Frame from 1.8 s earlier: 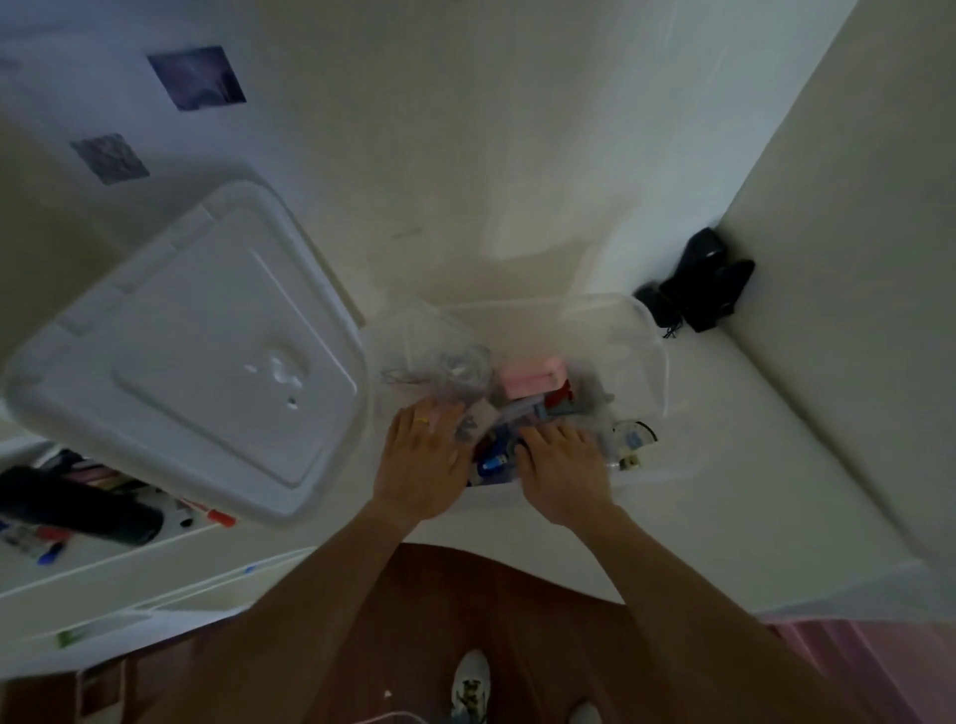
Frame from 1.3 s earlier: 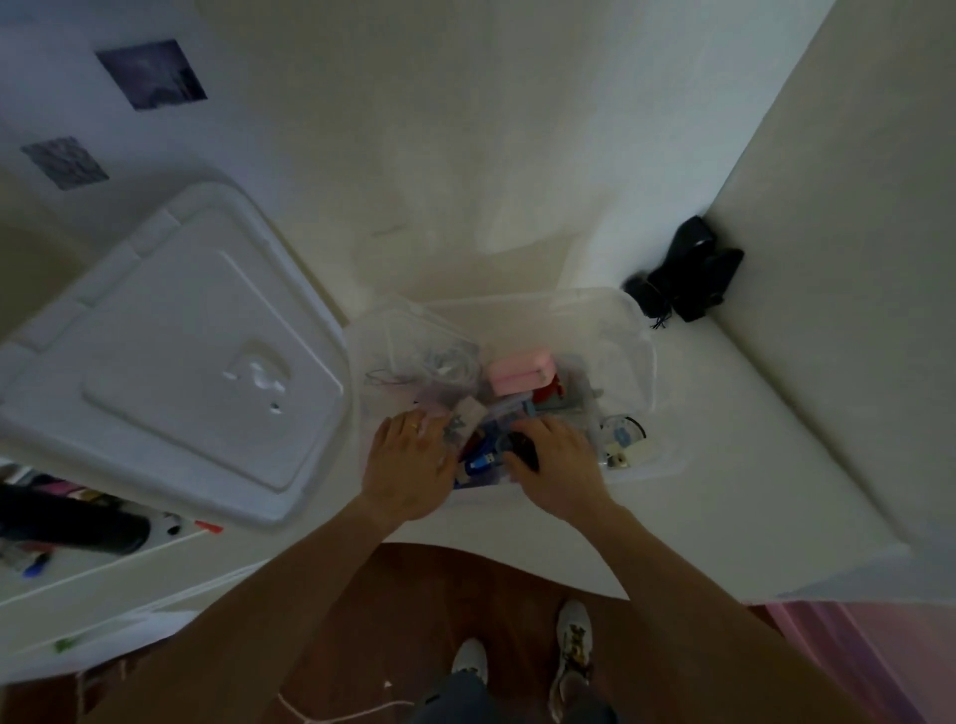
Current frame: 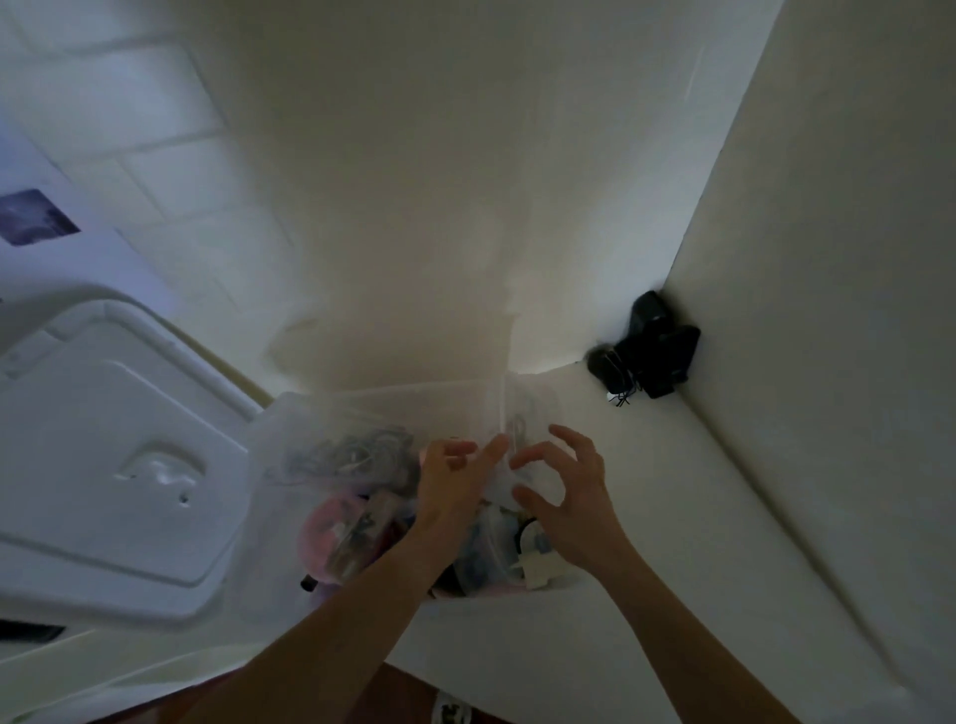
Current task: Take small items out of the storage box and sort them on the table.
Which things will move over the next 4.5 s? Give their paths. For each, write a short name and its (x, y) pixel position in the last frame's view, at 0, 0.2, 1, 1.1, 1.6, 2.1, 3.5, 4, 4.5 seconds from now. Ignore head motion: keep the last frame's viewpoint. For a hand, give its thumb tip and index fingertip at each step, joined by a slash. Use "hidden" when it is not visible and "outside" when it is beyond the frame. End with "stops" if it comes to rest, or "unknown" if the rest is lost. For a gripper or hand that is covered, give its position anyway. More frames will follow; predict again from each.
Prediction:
large clear storage box: (403, 500) (403, 500) (416, 494) (419, 488) (433, 447) (407, 442) stops
small clear box with hinged lid: (520, 440) (539, 411) (615, 406) (611, 412) (607, 412) (585, 409) (599, 380) stops
pink square case: (455, 460) (455, 460) (455, 460) (455, 460) (455, 460) (455, 460) (440, 407) (521, 383) (702, 475)
left hand: (502, 434)/(473, 447) (505, 418)/(486, 429) (474, 412)/(468, 393) (469, 410)/(464, 395) (529, 470)/(508, 418) (444, 516)/(493, 480) (432, 423)/(433, 391) (492, 423)/(494, 381) (625, 478)/(628, 457)
right hand: (514, 490)/(515, 464) (514, 465)/(564, 406) (592, 439)/(624, 401) (589, 443)/(620, 405) (595, 438)/(616, 410) (614, 409)/(615, 401) (467, 409)/(463, 392) (525, 372)/(549, 374) (707, 474)/(708, 486)

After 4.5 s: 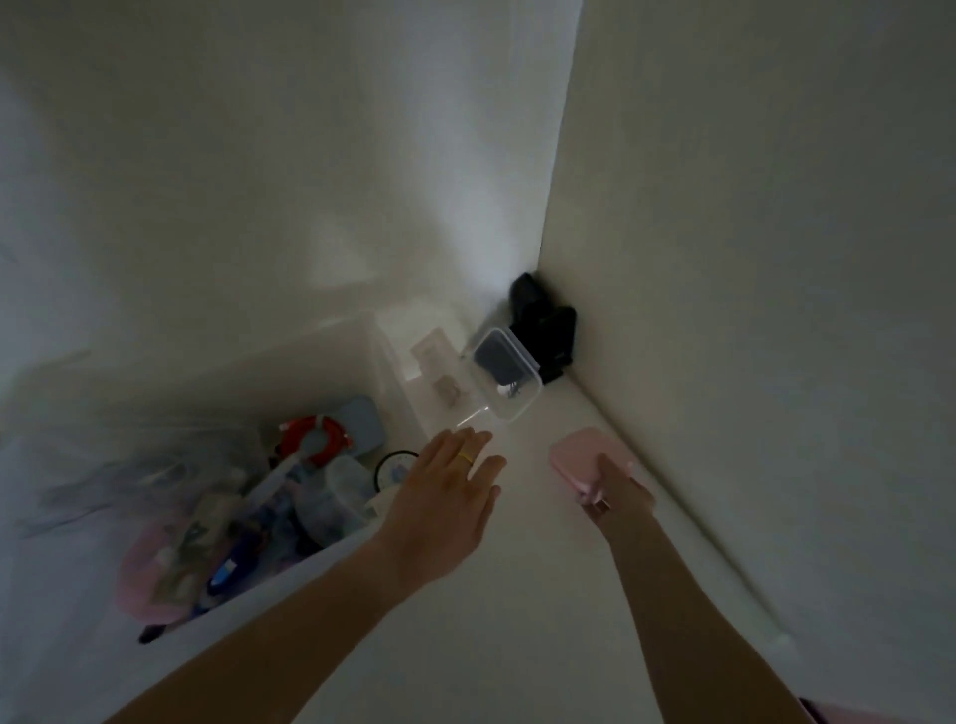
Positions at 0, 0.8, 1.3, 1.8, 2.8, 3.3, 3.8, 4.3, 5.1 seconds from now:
pink square case: (590, 460) (583, 438) stops
long clear box of white cables: (142, 478) (142, 478) (122, 472) (219, 388) (700, 565) (665, 509) stops
small clear round container: (335, 497) (335, 497) (335, 497) (335, 497) (335, 497) (335, 497) (335, 497) (275, 449) (479, 471)
left hand: (494, 487)/(498, 461) (230, 495)/(222, 453) (54, 532)/outside (48, 462)/outside (635, 592)/(630, 534) (566, 565)/(572, 524) (287, 503)/(285, 472) (252, 454)/(261, 451) (405, 495)/(421, 513)
right hand: (591, 460)/(596, 471) (293, 442)/(299, 422) (170, 443)/(216, 426) (321, 345)/(327, 338) (764, 654)/(791, 668) (702, 602)/(708, 601) (354, 461)/(363, 428) (270, 502)/(280, 407) (455, 511)/(504, 449)

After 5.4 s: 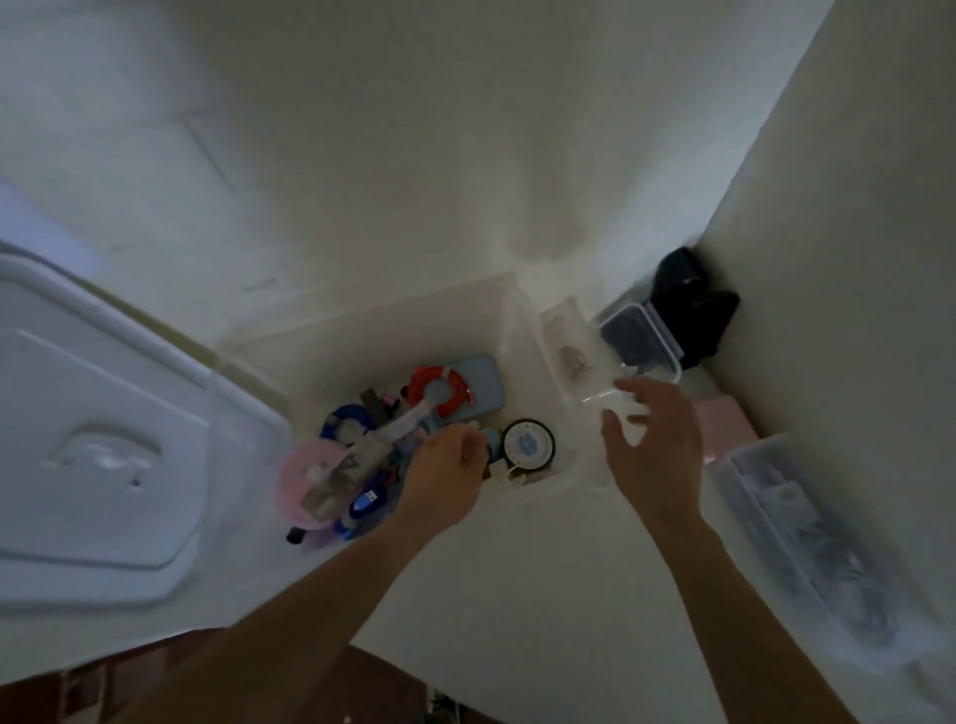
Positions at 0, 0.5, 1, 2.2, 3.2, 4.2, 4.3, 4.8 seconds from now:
jar with black-rimmed lid: (527, 445) (513, 443) (692, 395) (660, 431) stops
coiled blue cable: (348, 425) (348, 425) (348, 425) hidden (347, 358) (828, 511) stops
coiled red cable: (436, 391) (436, 391) (436, 391) (433, 389) (423, 369) (860, 578) stops
left hand: (477, 439)/(476, 452) (458, 455)/(458, 461) (506, 454)/(503, 440) (346, 397)/(342, 400) (334, 350)/(336, 365) (811, 529)/(832, 513) (804, 528)/(814, 499) (483, 455)/(488, 450)
right hand: (602, 414)/(615, 380) (521, 453)/(512, 417) (683, 424)/(728, 390) (444, 377)/(456, 374) (424, 375)/(430, 373) (922, 608)/(909, 615) (915, 609)/(912, 624) (536, 433)/(544, 402)

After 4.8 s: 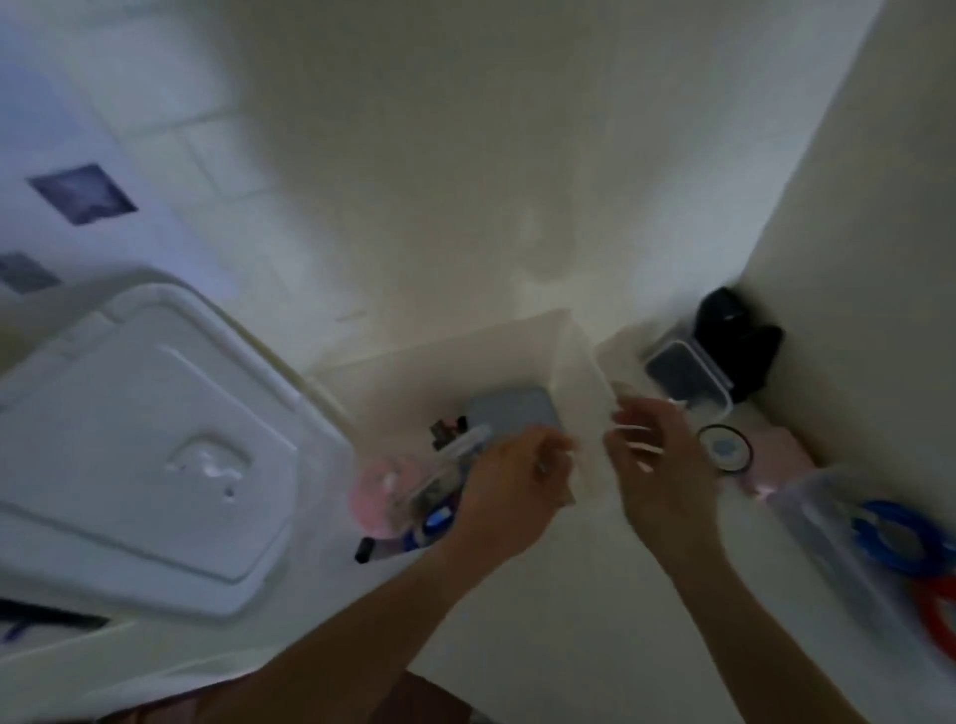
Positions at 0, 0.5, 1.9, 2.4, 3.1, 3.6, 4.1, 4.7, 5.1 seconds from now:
grey rectangular lid: (511, 412) (507, 413) (796, 618) (801, 634) (804, 609) (758, 609) stops
clear rectangular tub: hidden (509, 427) (792, 662) (794, 673) (787, 604) (761, 608) stops
small clear box of colorful clips: (466, 446) (466, 446) (466, 446) (466, 446) (466, 446) (466, 446) (466, 446) (473, 431) (624, 533)
left hand: (563, 456)/(567, 452) (404, 512)/(397, 486) (769, 684)/(732, 556) (783, 702)/(745, 578) (739, 641)/(753, 536) (714, 584)/(708, 533) (403, 483)/(400, 458) (400, 500)/(385, 476) (558, 521)/(563, 525)
right hand: (612, 436)/(619, 407) (509, 431)/(539, 426) outside/(851, 620) outside/(862, 681) (879, 649)/(854, 650) (829, 666)/(867, 672) (503, 456)/(509, 423) (482, 434)/(463, 409) (637, 595)/(641, 527)

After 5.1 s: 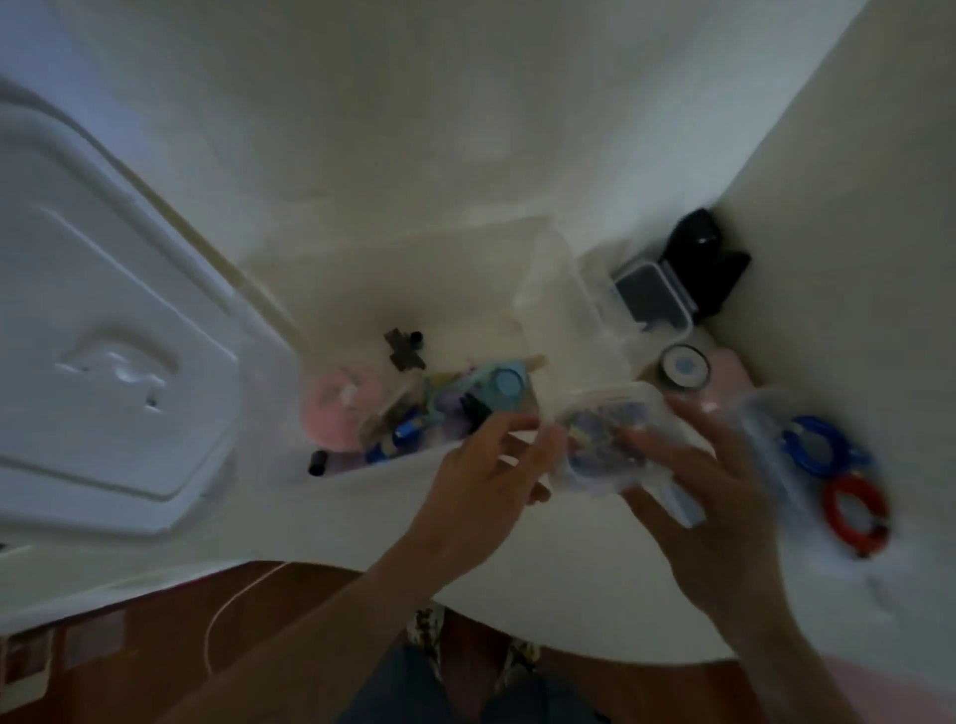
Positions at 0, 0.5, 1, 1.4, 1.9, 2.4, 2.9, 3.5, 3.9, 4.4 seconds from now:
small clear box of colorful clips: (606, 439) (589, 501) (579, 491) stops
round pink container: (342, 408) (342, 408) (342, 408) (351, 398) (338, 391) (457, 544) (444, 512) stops
slim clear case: (393, 411) (393, 411) (393, 411) (391, 400) (513, 357) (532, 517) (501, 504) stops
coiled blue cable: (400, 436) (400, 436) (400, 436) (400, 436) (400, 436) (400, 436) (400, 436) (392, 437) (371, 416) (379, 384)
teal plastic gadget: (500, 385) (500, 385) (500, 385) (500, 385) (500, 385) (500, 385) (500, 385) (490, 377) (506, 369) (514, 350)
left hand: (552, 427)/(552, 432) (556, 499)/(547, 507) (324, 395)/(321, 345) (337, 441)/(351, 352) (312, 381)/(325, 373) (423, 495)/(433, 534) (414, 496)/(406, 532) (424, 439)/(416, 402) (372, 389)/(386, 379) (363, 347)/(372, 346)
right hand: (620, 496)/(632, 433) (605, 531)/(613, 490) (417, 383)/(405, 346) (415, 383)/(400, 373) (540, 376)/(524, 376) (540, 526)/(537, 535) (511, 527)/(528, 515) (500, 402)/(481, 339) (513, 369)/(508, 354) (511, 342)/(508, 349)

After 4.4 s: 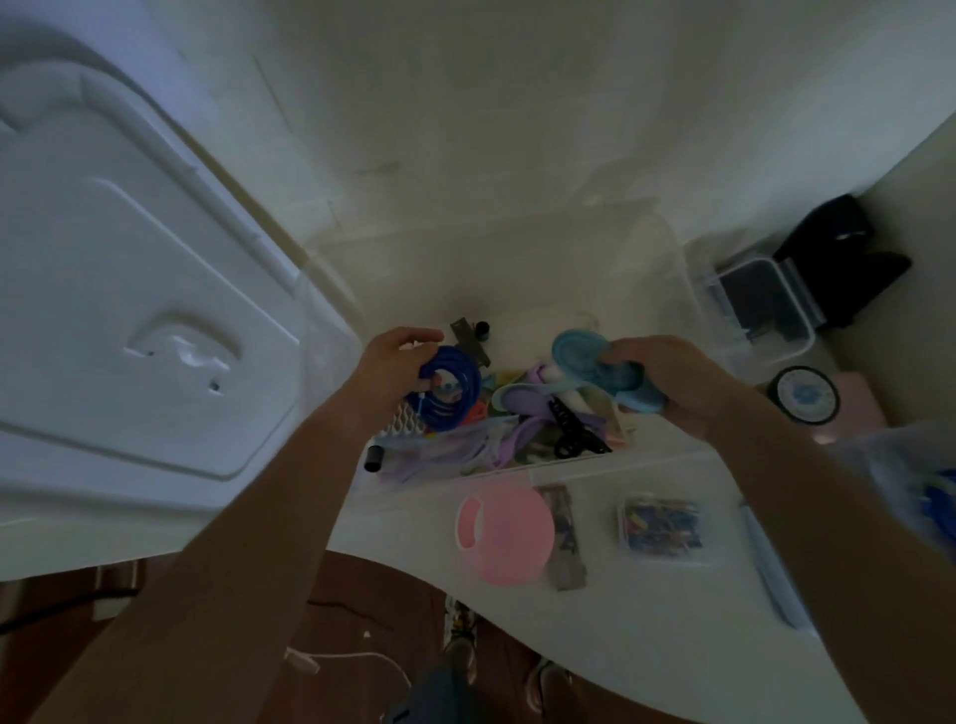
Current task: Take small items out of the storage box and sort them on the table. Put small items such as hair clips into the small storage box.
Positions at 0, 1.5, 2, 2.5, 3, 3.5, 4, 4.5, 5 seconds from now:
grey rectangular lid: (777, 575) (777, 575) (777, 575) (807, 567) (778, 557) stops
clear rectangular tub: (781, 575) (781, 575) (781, 575) (810, 575) (790, 556) stops
coiled blue cable: (445, 387) (857, 520) outside stops
teal plastic gadget: (605, 369) (754, 622) (771, 631) (768, 635) (768, 635) (806, 639) (791, 544) (789, 559) (789, 559)
beige hair claw clip: (609, 369) (609, 369) (609, 369) (609, 369) (609, 369) (609, 369) (609, 369) (609, 369) (581, 367)
left hand: (432, 347)/(441, 346) (896, 522)/(865, 503) outside/(955, 464) (862, 555)/(817, 483) (810, 535)/(819, 524) (741, 561)/(763, 557) (773, 559)/(768, 527) (584, 372)/(586, 373) (483, 384)/(475, 335)
right hand: (601, 358)/(597, 367) (766, 649)/(780, 628) (780, 654)/(800, 635) (822, 617)/(868, 600) (923, 642)/(953, 659) (805, 700)/(841, 682) (807, 595)/(817, 570) (728, 383)/(721, 354) (590, 363)/(595, 352)

